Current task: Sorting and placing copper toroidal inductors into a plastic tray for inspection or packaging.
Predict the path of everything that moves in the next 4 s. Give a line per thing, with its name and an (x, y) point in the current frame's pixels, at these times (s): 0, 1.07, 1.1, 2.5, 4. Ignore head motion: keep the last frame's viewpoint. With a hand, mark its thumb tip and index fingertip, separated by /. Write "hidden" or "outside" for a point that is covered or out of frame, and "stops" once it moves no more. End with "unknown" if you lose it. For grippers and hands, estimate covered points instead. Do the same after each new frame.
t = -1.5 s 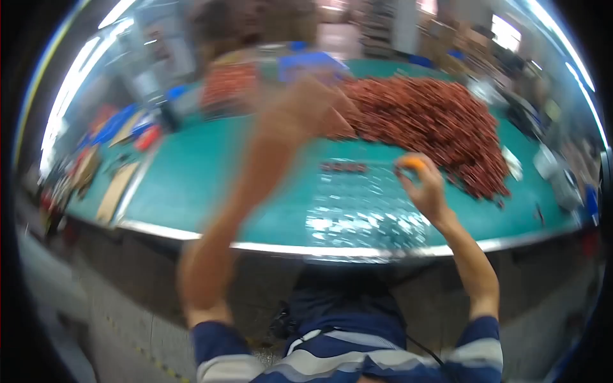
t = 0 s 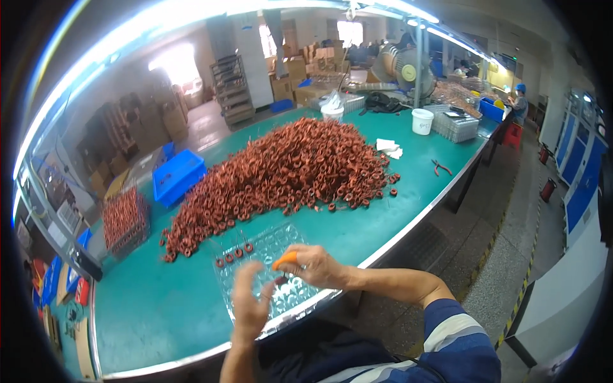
copper toroidal inductor: (281, 281) (281, 281) (281, 281) (258, 286) (260, 291)
left hand: (267, 282)/(257, 266) (223, 282)/(211, 258) (239, 285)/(231, 266) (268, 285)/(265, 272) (260, 289)/(257, 286)
right hand: (281, 270)/(279, 265) (286, 267)/(284, 265) (280, 270)/(279, 268) (276, 271)/(271, 273) (271, 282)/(271, 289)

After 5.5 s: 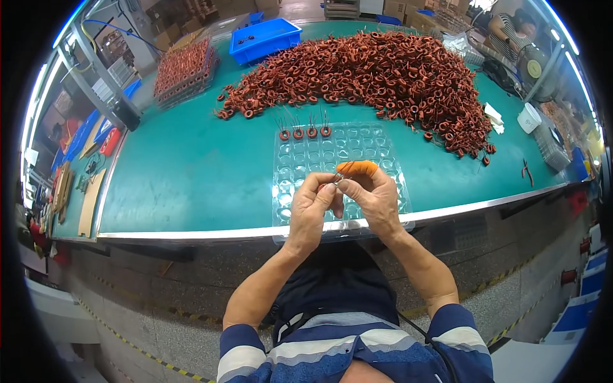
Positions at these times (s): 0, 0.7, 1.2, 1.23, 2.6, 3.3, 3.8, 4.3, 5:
copper toroidal inductor: (331, 187) (319, 208) (330, 208) (329, 208) (328, 204) (320, 129) stops
left hand: (332, 184)/(341, 178) (320, 198)/(327, 197) (326, 201)/(332, 201) (325, 201)/(331, 201) (336, 208)/(329, 196) (354, 244)/(350, 213) outside/(115, 352) unknown
right hand: (343, 181)/(341, 171) (368, 185)/(346, 182) (356, 193)/(340, 191) (354, 193)/(339, 190) (341, 186)/(340, 181) (374, 107)/(377, 95) (388, 121)/(385, 114) (396, 119)/(396, 118) (349, 214)/(348, 180)

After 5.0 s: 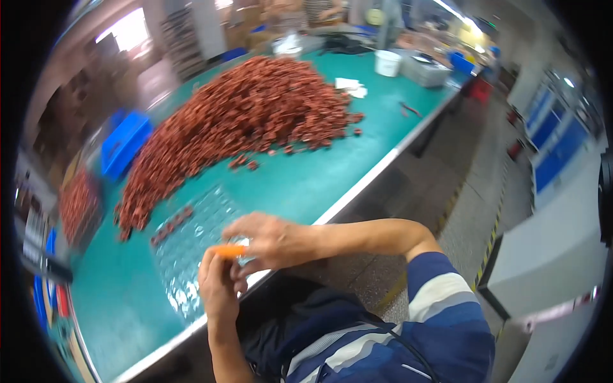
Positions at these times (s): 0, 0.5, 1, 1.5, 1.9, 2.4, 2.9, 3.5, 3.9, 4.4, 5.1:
copper toroidal inductor: hidden hidden (233, 269) (228, 272) (224, 275) (215, 283) (212, 272) (227, 274) (236, 276) (230, 275) (225, 281)
left hand: (217, 251)/(230, 253) (229, 249)/(245, 253) (241, 266)/(240, 258) (228, 268)/(221, 257) (223, 274)/(225, 269) (222, 274)/(221, 271) (219, 274)/(213, 259) (237, 276)/(230, 263) (235, 271)/(244, 269) (234, 270)/(236, 265) (246, 294)/(243, 284)
right hand: (246, 270)/(223, 246) (246, 266)/(247, 255) (237, 259)/(239, 251) (247, 282)/(242, 272) (237, 267)/(240, 259) (234, 258)/(234, 253) (246, 241)/(236, 239) (241, 251)/(240, 255) (244, 256)/(243, 255) (252, 241)/(250, 240) (245, 275)/(249, 281)

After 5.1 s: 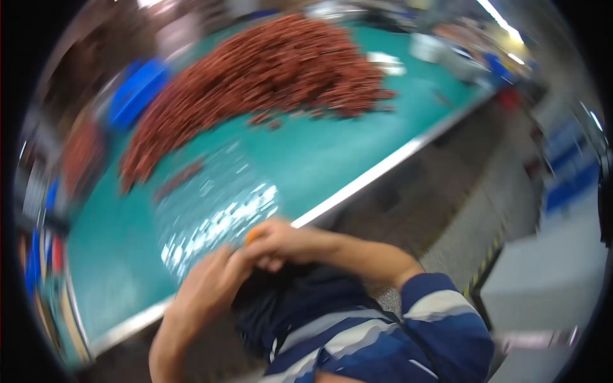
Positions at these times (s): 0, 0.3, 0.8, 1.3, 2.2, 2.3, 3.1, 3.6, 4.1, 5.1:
copper toroidal inductor: (225, 256) (222, 259) (225, 258) (226, 266) (222, 262) (223, 259) (198, 169) stops
copper toroidal inductor: hidden hidden hidden hidden hidden hidden hidden (262, 141) (240, 240) (230, 229)
left hand: (247, 272)/(244, 260) (229, 265)/(220, 253) (227, 259)/(229, 241) (219, 263)/(226, 255) (225, 256)/(225, 252) (229, 255)/(224, 248) (262, 266)/(244, 246) (235, 255)/(216, 238) (248, 235)/(246, 232) (219, 227)/(229, 216)
right hand: (248, 250)/(251, 257) (233, 254)/(239, 252) (232, 249)/(223, 234) (233, 228)/(227, 239) (228, 246)/(227, 229) (226, 245)/(224, 233) (256, 125)/(255, 104) (257, 149)/(261, 136) (251, 236)/(242, 220) (239, 202)/(234, 212)

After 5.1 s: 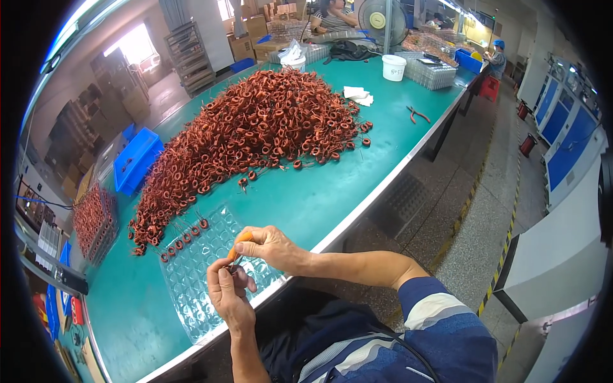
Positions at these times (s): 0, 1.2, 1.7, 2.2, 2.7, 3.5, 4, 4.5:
copper toroidal inductor: (231, 270) (240, 282) (234, 285) (243, 286) (244, 288) (249, 283) (265, 287) (257, 280)
left hand: (221, 269)/(229, 260) (239, 280)/(240, 276) (236, 283)/(235, 277) (247, 284)/(244, 278) (245, 286)/(250, 279) (250, 281)/(245, 275) (267, 295)/(255, 289) (244, 287)/(241, 268)
right hand: (236, 248)/(234, 256) (250, 261)/(236, 251) (251, 271)/(239, 269) (263, 250)/(252, 264) (265, 276)/(262, 267) (254, 275)/(258, 285) (264, 279)/(269, 283) (247, 276)/(244, 266)

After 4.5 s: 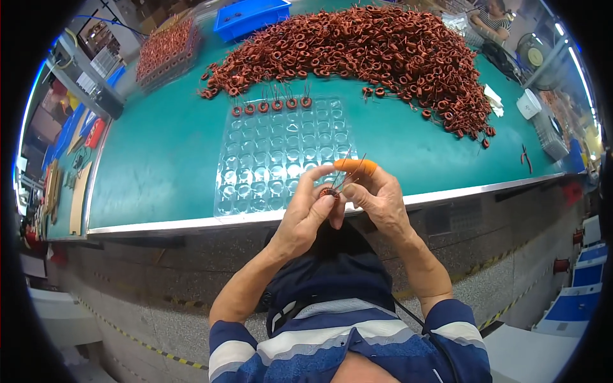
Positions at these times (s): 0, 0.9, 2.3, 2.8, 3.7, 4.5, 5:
copper toroidal inductor: (329, 195) (312, 189) (319, 104) stops
copper toroidal inductor: hidden hidden hidden (376, 107) (357, 165) (363, 169) (352, 167)
left hand: (328, 198)/(333, 175) (311, 188)/(319, 182) (341, 217)/(330, 184) (321, 213)/(313, 185) (359, 163)/(363, 160) (368, 172)/(366, 155) (352, 167)/(353, 159)
right hand: (342, 189)/(338, 175) (341, 176)/(341, 163) (360, 96)/(358, 79) (382, 111)/(374, 101) (374, 163)/(371, 153) (377, 168)/(384, 168) (377, 157)/(368, 154)

